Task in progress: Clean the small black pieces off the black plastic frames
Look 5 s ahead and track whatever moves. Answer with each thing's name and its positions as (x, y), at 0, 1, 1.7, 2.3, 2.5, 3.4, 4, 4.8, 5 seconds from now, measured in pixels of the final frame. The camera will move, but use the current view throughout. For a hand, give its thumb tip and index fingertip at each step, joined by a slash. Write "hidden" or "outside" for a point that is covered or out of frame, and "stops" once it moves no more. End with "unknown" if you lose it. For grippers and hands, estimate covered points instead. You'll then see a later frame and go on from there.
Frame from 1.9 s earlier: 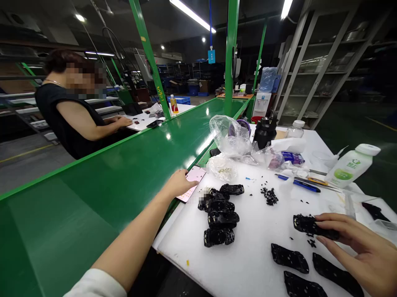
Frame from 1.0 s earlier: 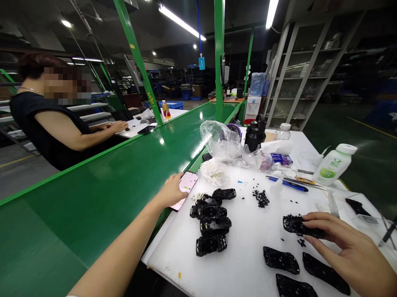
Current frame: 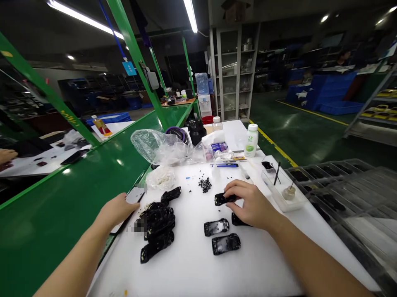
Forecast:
black plastic car-shaped frame: (226, 198) (226, 191) (227, 189) (223, 192) (221, 193) (205, 194) (217, 206) (224, 216) (225, 215)
translucent white squeeze bottle: (215, 177) (215, 177) (215, 177) (215, 177) (215, 177) (215, 177) (243, 173) (261, 203) (262, 202)
left hand: (137, 204)/(129, 196) (221, 200)/(218, 187) (224, 197)/(218, 186) (222, 200)/(217, 188) (222, 197)/(218, 190) (212, 187)/(209, 190) (220, 198)/(221, 201) (230, 212)/(230, 211) (230, 211)/(230, 211)
right hand: (230, 204)/(224, 202) (237, 195)/(227, 184) (232, 196)/(228, 180) (231, 197)/(230, 174) (228, 199)/(228, 175) (219, 186)/(217, 170) (231, 172)/(229, 161) (243, 202)/(237, 194) (242, 197)/(237, 194)

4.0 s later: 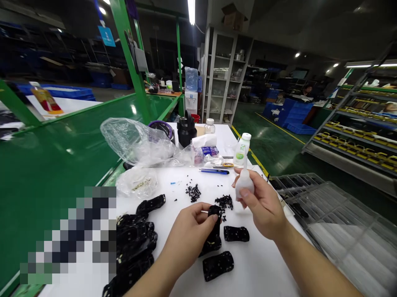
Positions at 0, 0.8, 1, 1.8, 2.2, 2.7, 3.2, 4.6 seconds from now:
black plastic car-shaped frame: (214, 223) (220, 233) (221, 233) (222, 233) (223, 233) (223, 233) (221, 233) (220, 232)
translucent white squeeze bottle: (244, 186) (265, 220) (265, 219) (262, 217) stops
left hand: (219, 214)/(218, 216) (227, 229)/(225, 227) (228, 229)/(225, 227) (230, 229)/(227, 229) (231, 229)/(228, 229) (232, 230)/(228, 229) (231, 229)/(227, 228) (229, 225)/(224, 222)
right hand: (237, 187)/(233, 172) (256, 224)/(243, 212) (255, 218)/(243, 212) (251, 216)/(241, 211) (251, 215)/(241, 213) (250, 215)/(241, 212) (258, 212)/(247, 210) (251, 210)/(246, 215)

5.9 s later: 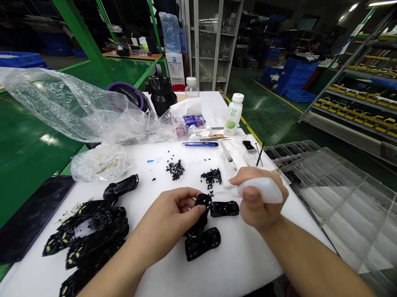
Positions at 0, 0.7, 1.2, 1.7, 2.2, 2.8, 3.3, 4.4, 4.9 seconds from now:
black plastic car-shaped frame: (200, 212) (203, 227) (195, 212) (181, 189) (219, 164) (210, 171) (204, 182) (196, 184) (197, 182)
translucent white squeeze bottle: (260, 191) (191, 160) (181, 156) (184, 155) stops
tiny black plastic piece: hidden hidden hidden hidden hidden (184, 178) (175, 172) (181, 172) hidden
left hand: (209, 205)/(206, 202) (209, 226)/(208, 226) (197, 211)/(197, 213) (181, 179)/(183, 184) (194, 200)/(196, 202) (185, 178)/(184, 181) (174, 171)/(177, 172) (180, 171)/(182, 169) (184, 170)/(184, 167)
right hand: (247, 187)/(233, 187) (184, 167)/(181, 157) (177, 153)/(180, 146) (191, 188)/(185, 184) (221, 166)/(222, 166) (212, 167)/(211, 167) (203, 180)/(196, 176) (195, 183)/(185, 174) (195, 182)/(186, 173)

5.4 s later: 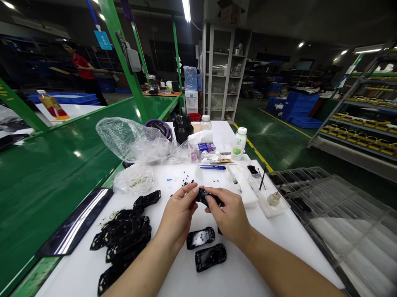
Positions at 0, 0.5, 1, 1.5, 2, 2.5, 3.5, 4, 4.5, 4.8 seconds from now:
black plastic car-shaped frame: (209, 198) (209, 199) (210, 199) (209, 199) (204, 209) (209, 219) (210, 218) (209, 217) (209, 218) (206, 220)
thin applicator stick: (277, 193) (277, 193) (277, 193) (277, 193) (279, 191) (280, 189) (216, 196) (213, 198) (293, 186) (289, 189)
left hand: (201, 187)/(197, 185) (201, 188)/(195, 187) (202, 188)/(198, 190) (202, 189)/(197, 192) (203, 195)/(194, 189) (208, 198)/(198, 194) (209, 199)/(199, 201) (208, 198)/(199, 201) (208, 198)/(198, 200) (206, 199)/(196, 199)
right hand: (209, 197)/(201, 189) (208, 199)/(201, 190) (209, 199)/(201, 191) (209, 199)/(201, 192) (272, 207)/(258, 191) (279, 187)/(280, 190) (224, 198)/(220, 197) (220, 200)/(217, 199) (305, 180)/(306, 182) (296, 185)/(295, 190)

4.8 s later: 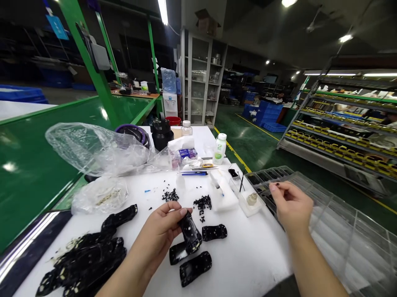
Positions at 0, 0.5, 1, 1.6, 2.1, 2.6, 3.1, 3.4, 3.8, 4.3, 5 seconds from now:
black plastic car-shaped frame: (190, 231) (179, 216) (190, 214) (196, 212) (195, 212) (210, 189) (206, 195) (207, 192) (211, 195) (209, 198) (209, 198)
thin applicator stick: (264, 189) (253, 193) stops
left hand: (189, 209)/(178, 209) (176, 201)/(165, 204) (180, 203)/(173, 207) (184, 206)/(176, 205) (184, 206)/(174, 206) (190, 214)/(195, 215) (192, 206)/(194, 214) (194, 202)/(193, 211) (195, 203)/(194, 214) (196, 204)/(193, 215) (156, 200)/(162, 198)
right hand: (269, 186)/(268, 189) (194, 215)/(192, 197) (193, 215)/(186, 210) (199, 210)/(189, 207) (198, 210)/(188, 208) (215, 187)/(209, 184) (210, 194)/(204, 188) (211, 191)/(206, 185) (216, 188)/(209, 189) (215, 190)/(209, 192) (214, 192)/(208, 192)

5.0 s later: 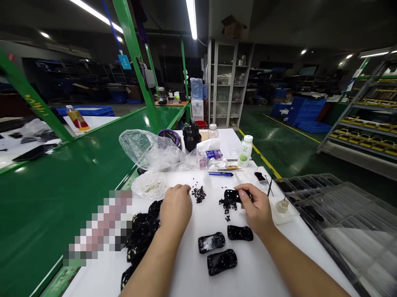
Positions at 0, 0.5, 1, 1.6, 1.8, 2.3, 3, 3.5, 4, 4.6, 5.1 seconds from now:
tiny black plastic piece: hidden hidden (198, 186) (218, 192) (218, 193) (212, 193) (212, 191) (212, 190) (219, 193) (219, 197) hidden
left hand: (189, 193)/(194, 192) (193, 192)/(189, 190) (202, 187)/(197, 189) (218, 191)/(216, 194) (219, 193)/(217, 195) (215, 194)/(210, 196) (214, 192)/(208, 192) (213, 190)/(210, 191) (220, 194)/(216, 193) (221, 197)/(219, 196) (222, 203)/(220, 202)
right hand: (241, 191)/(235, 191) (241, 192)/(234, 191) (239, 192)/(232, 190) (234, 190)/(232, 188) (233, 192)/(231, 190) (235, 190)/(233, 187) (235, 190)/(232, 187) (235, 191)/(231, 187) (237, 191)/(230, 188) (234, 194)/(228, 192) (233, 197)/(226, 197)

